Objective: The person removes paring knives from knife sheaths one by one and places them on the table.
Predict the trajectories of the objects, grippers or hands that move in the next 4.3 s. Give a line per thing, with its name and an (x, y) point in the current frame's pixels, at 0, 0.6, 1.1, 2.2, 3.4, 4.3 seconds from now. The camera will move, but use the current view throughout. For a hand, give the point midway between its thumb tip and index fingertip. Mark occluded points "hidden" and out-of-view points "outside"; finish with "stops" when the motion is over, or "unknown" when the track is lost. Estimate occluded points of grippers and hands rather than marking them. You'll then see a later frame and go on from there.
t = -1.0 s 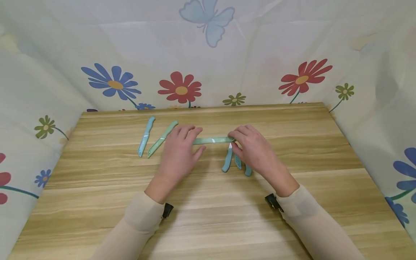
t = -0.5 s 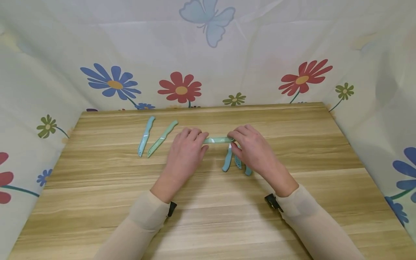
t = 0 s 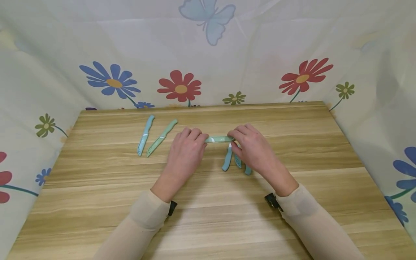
green knife sheath: (224, 139) (224, 140) (223, 141) (217, 145) (219, 148) (221, 146)
right hand: (225, 139) (225, 140) (220, 140) (216, 145) stops

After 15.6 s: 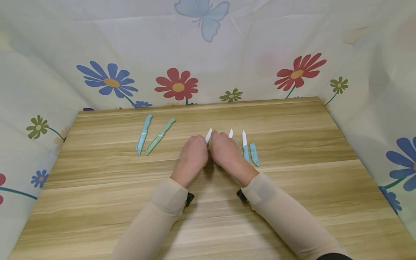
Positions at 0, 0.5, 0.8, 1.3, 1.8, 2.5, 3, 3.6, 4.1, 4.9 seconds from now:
green paring knife in green sheath: (161, 135) (161, 135) (161, 135) (161, 135) (161, 135) (161, 135) (161, 135) (161, 135) (161, 135) (174, 120)
blue paring knife with white blade: (231, 134) (220, 133) (219, 134) (228, 147) stops
left hand: (200, 148) (201, 150) (202, 150) (203, 152) (204, 153) (200, 146) (198, 142) (184, 135) (172, 126) (170, 121)
right hand: (210, 144) (210, 147) (210, 147) (212, 149) (213, 149) (210, 145) (209, 144) (205, 147) (197, 149) (192, 152)

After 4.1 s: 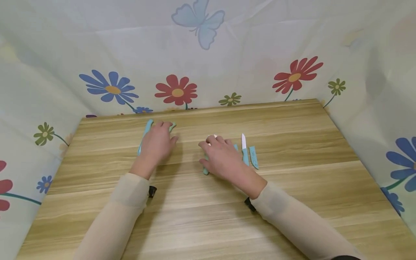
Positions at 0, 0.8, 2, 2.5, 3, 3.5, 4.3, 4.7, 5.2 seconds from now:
green paring knife in green sheath: (172, 127) (174, 125) hidden (168, 148) (174, 146) (178, 145) (182, 145) (186, 141) (193, 136)
left hand: (172, 130) (170, 126) (168, 126) (165, 131) (165, 132) (167, 134) (169, 132) (169, 126) (171, 120)
right hand: (196, 152) (192, 155) (190, 157) (188, 157) (186, 159) (183, 162) (190, 157) (194, 154) (203, 148)

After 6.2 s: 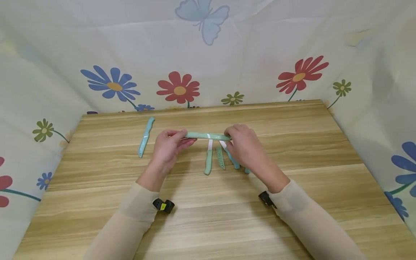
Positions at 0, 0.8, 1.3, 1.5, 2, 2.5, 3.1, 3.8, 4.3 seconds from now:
green paring knife in green sheath: (209, 136) (214, 140) stops
left hand: (181, 130) (187, 137) (187, 138) (187, 138) (189, 134) (201, 137) (206, 141) stops

